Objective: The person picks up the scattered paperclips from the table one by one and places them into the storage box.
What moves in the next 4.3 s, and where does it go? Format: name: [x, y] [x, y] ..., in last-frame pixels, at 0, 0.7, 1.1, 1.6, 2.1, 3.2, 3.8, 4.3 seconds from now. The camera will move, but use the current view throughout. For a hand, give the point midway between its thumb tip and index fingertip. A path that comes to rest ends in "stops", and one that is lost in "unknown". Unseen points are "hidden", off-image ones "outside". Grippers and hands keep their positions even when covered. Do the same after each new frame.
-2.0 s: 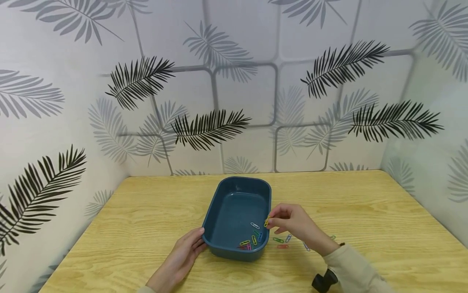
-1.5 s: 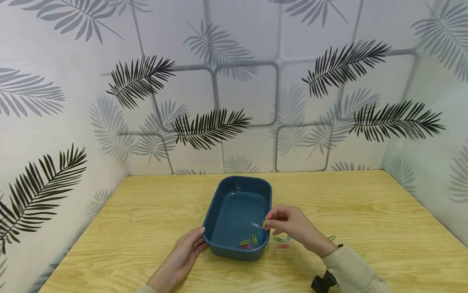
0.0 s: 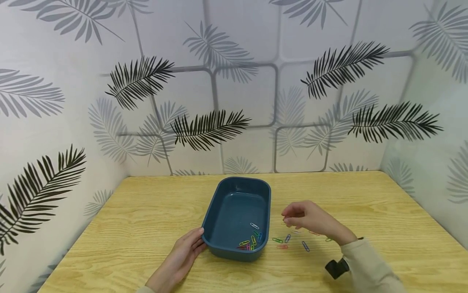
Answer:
green paperclip: [329, 239] [329, 239] [329, 239] [329, 238] [327, 237] [308, 219] [288, 217] [276, 216]
right hand: [280, 213] [313, 229] [314, 230] [322, 229] [321, 226] [301, 212] [283, 208] [273, 206]

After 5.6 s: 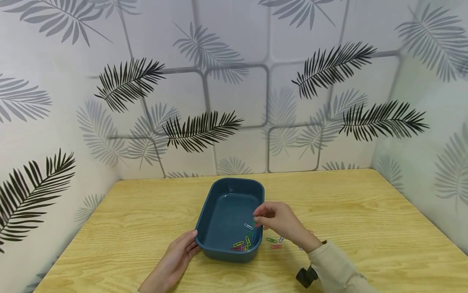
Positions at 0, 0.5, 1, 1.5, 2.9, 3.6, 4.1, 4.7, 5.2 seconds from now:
green paperclip: [256, 221] [244, 242] stops
white paperclip: [289, 231] [289, 231] [289, 231] [289, 231] [289, 229] [284, 227] [265, 217] [242, 201] [231, 200]
right hand: [253, 212] [253, 212] [255, 208] [264, 206] [285, 223] [280, 222] [263, 207] [239, 194] [229, 194]

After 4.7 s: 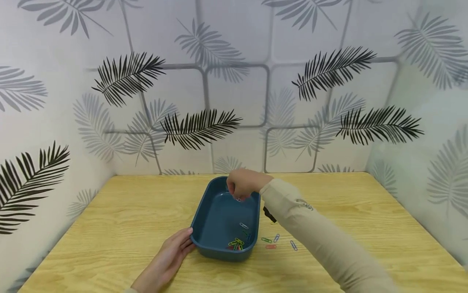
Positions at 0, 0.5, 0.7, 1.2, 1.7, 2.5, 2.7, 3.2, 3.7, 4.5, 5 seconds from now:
white paperclip: [238, 200] [228, 199] [231, 200] [229, 218] stops
right hand: [236, 193] [226, 193] [229, 194] [230, 194] [245, 188] [297, 201] [301, 209] [295, 222] stops

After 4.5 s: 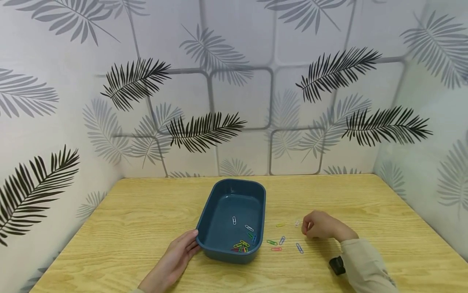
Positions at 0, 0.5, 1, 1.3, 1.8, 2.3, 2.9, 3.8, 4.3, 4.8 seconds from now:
pink paperclip: [306, 234] [306, 234] [306, 233] [304, 231] [293, 218] [273, 210] [247, 204] [237, 225] stops
right hand: [301, 227] [301, 226] [301, 225] [299, 223] [289, 212] [271, 201] [247, 199] [240, 203] [241, 205] [261, 205]

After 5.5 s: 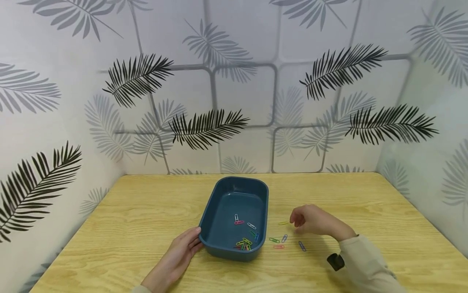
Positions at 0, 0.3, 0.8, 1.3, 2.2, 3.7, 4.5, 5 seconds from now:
blue paperclip: [302, 246] [302, 246] [302, 246] [302, 244] [296, 235] [269, 200] [240, 204] [240, 205]
right hand: [289, 222] [293, 233] [297, 235] [300, 235] [293, 225] [267, 194] [240, 197] [240, 198]

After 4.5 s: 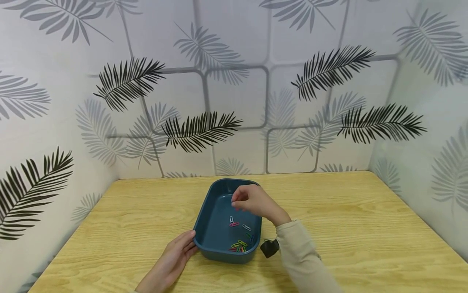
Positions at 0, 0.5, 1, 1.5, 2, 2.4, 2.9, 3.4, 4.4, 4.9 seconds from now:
blue paperclip: [235, 206] [234, 207] [232, 208] [230, 240] stops
right hand: [234, 199] [234, 200] [233, 200] [232, 201] [243, 198] [260, 191] [283, 204] [289, 213] stops

